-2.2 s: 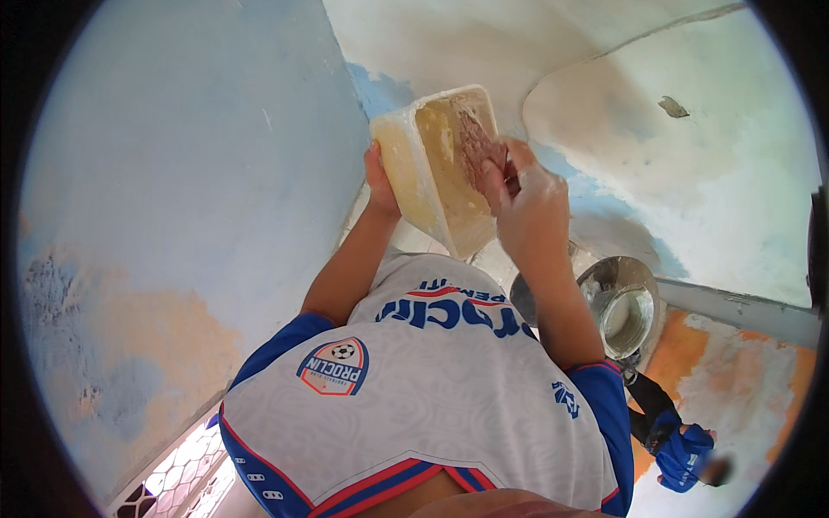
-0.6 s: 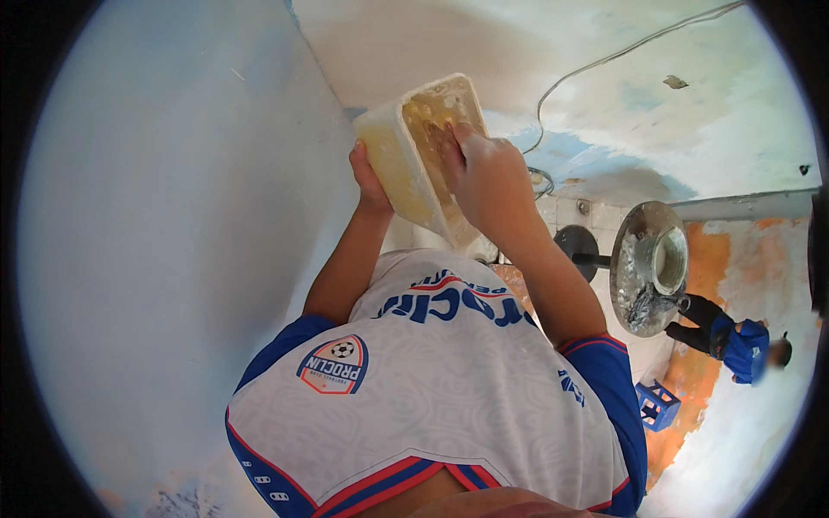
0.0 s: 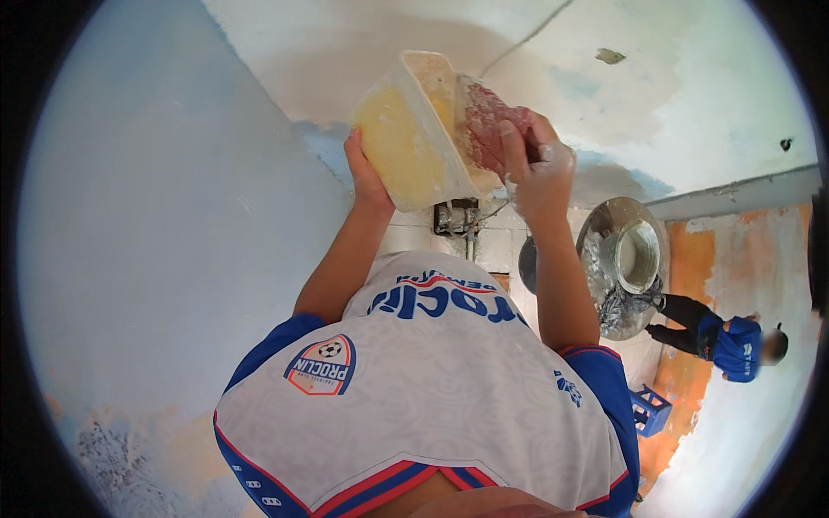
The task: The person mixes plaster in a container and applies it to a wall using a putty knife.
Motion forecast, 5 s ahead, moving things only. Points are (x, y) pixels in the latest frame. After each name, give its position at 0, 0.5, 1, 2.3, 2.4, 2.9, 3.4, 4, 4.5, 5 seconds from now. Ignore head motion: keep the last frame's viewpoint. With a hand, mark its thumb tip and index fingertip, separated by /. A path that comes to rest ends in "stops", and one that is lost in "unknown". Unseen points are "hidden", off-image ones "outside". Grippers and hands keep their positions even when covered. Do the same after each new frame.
yellowish plastic plaster tub: (420, 136) (470, 152) (472, 163) (475, 157) (475, 156) (465, 185) (427, 168) (381, 148) (356, 137) (343, 147)
red plastic putty knife: (490, 127) (538, 142) (526, 144) (561, 153) (561, 148) (538, 164) (484, 188) (364, 141) (370, 133) (356, 141)
left hand: (357, 128)/(398, 108) (415, 148)/(446, 129) (421, 157)/(451, 139) (418, 161)/(446, 135) (416, 163)/(446, 136) (411, 180)/(441, 149) (369, 173)/(407, 149) (316, 130)/(361, 112) (293, 127)/(332, 114) (291, 144)/(328, 127)
right hand: (510, 125)/(511, 122) (549, 148)/(553, 135) (541, 155)/(551, 149) (581, 148)/(577, 148) (583, 140)/(579, 139) (562, 161)/(556, 152) (529, 185)/(522, 171) (409, 151)/(388, 146) (385, 135)/(398, 123) (386, 154)/(388, 154)

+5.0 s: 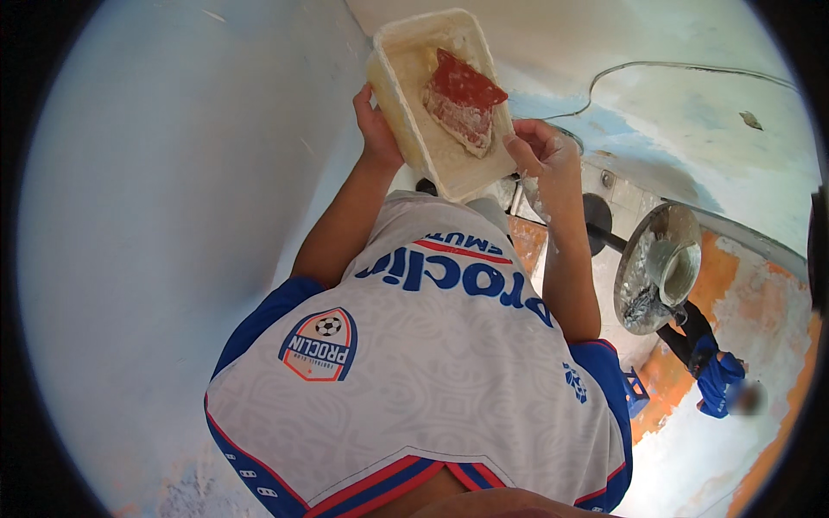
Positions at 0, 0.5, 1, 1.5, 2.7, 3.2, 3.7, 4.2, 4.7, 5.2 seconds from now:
yellowish plastic plaster tub: (443, 104) (510, 117) (586, 141) (581, 152) (584, 154) (510, 148) (317, 205) (236, 274) (214, 308) (197, 319)
red plastic putty knife: (462, 101) (531, 122) (602, 149) (595, 152) (628, 186) (604, 189) (304, 287) (226, 344) (205, 379) (182, 397)
left hand: (366, 83)/(417, 65) (402, 96)/(445, 89) (484, 120)/(503, 130) (524, 109)/(567, 110) (506, 146)/(543, 103) (379, 153)/(454, 79) (228, 218)/(265, 168) (186, 298)/(192, 242) (181, 329)/(175, 293) (165, 337)/(157, 304)
right hand: (510, 138)/(505, 133) (564, 156)/(563, 148) (615, 175)/(617, 170) (623, 187)/(620, 181) (650, 197)/(662, 187) (623, 235)/(629, 228) (335, 312)/(348, 319) (250, 362)/(256, 367) (218, 387)/(219, 388) (202, 411)/(203, 412)

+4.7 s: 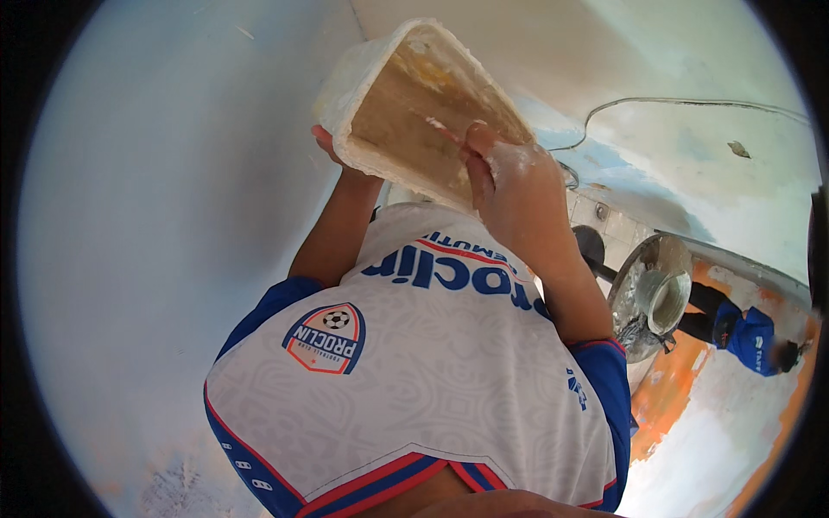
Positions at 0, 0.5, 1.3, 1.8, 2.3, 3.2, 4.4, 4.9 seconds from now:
yellowish plastic plaster tub: (417, 114) (398, 105) hidden hidden hidden hidden hidden (395, 96)
red plastic putty knife: (447, 133) (404, 120) (385, 104) (388, 109) (465, 83) (459, 85) (471, 89) (458, 78)
left hand: (303, 133)/(364, 75) (276, 123)/(341, 61) unknown
right hand: (475, 148)/(479, 147) (462, 147)/(470, 145) (451, 129)/(466, 124) (442, 132)/(462, 131) (521, 105)/(532, 105) (509, 123)/(520, 114) (516, 133)/(518, 117) (504, 127)/(501, 113)

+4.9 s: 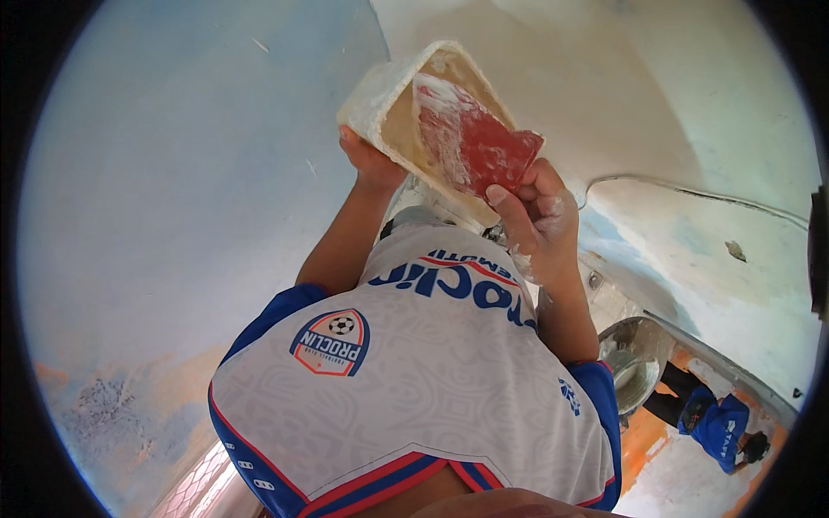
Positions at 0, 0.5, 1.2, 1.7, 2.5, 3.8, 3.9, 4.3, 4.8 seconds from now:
yellowish plastic plaster tub: (427, 129) (424, 128) (457, 129) (453, 118) (454, 136) hidden hidden (415, 126) (421, 125)
red plastic putty knife: (473, 139) (503, 116) (535, 135) (515, 143) outside outside outside outside hidden
left hand: (331, 128)/(386, 81) (339, 123)/(400, 86) (364, 108)/(430, 80) (363, 97)/(431, 71) (366, 104)/(429, 89) unknown
right hand: (495, 188)/(497, 175) (515, 163)/(533, 128) (555, 195)/(534, 166) (570, 157)/(556, 146) unknown

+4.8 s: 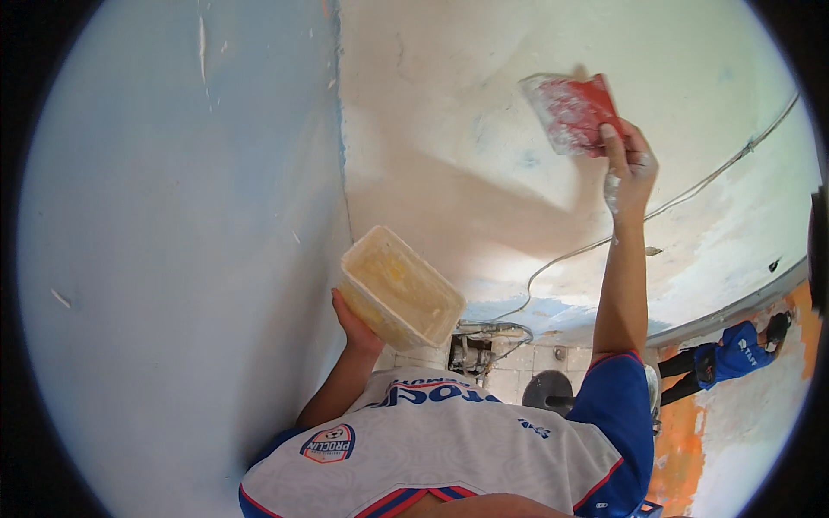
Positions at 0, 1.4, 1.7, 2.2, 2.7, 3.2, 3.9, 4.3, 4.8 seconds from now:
yellowish plastic plaster tub: (400, 289) hidden hidden hidden (411, 285) (413, 286) stops
red plastic putty knife: (574, 114) (581, 134) (586, 125) (532, 153) (573, 118) (565, 139) (615, 114) (603, 113) (543, 154)
right hand: (597, 131)/(592, 117) (598, 146)/(595, 133) (607, 140)/(604, 129) (573, 148)/(569, 141) (600, 135)/(597, 127) (589, 152)/(587, 141) (635, 132)/(632, 121) (629, 138)/(627, 131) (591, 147)/(590, 136)

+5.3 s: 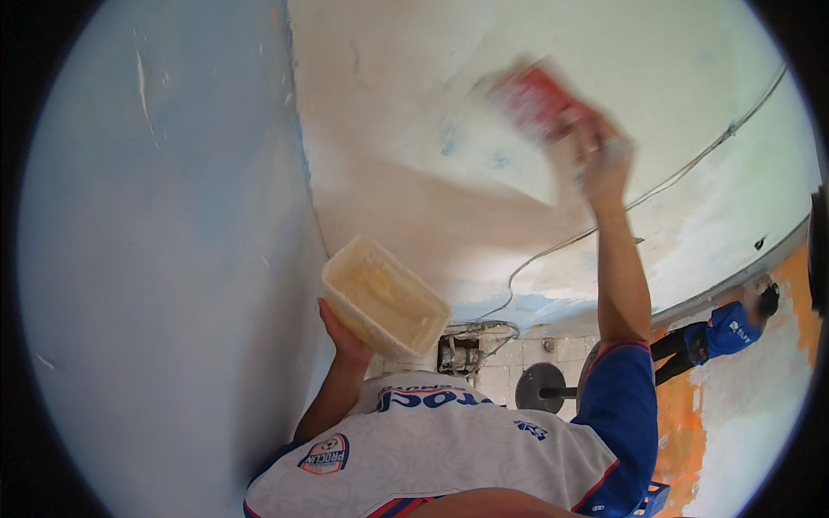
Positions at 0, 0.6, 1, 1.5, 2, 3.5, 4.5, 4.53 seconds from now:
yellowish plastic plaster tub: (385, 298) (386, 291) (373, 282) (393, 261) (391, 282) (395, 296) (406, 280) (406, 280)
red plastic putty knife: (536, 102) (485, 165) (479, 157) (454, 249) (428, 274) (405, 291) (503, 166) (500, 152)
left hand: (316, 302)/(350, 273) (318, 296)/(350, 264) (312, 292)/(338, 254) (320, 264)/(355, 226) (306, 273)/(347, 236) (331, 283)/(370, 262) (339, 272)/(377, 253) (339, 271)/(378, 253)
right hand: (575, 115)/(572, 105) (536, 154)/(535, 142) (517, 161)/(518, 148) (499, 248)/(500, 238) (455, 278)/(455, 270) (416, 294)/(412, 284) (530, 169)/(530, 157) (532, 155)/(532, 144)

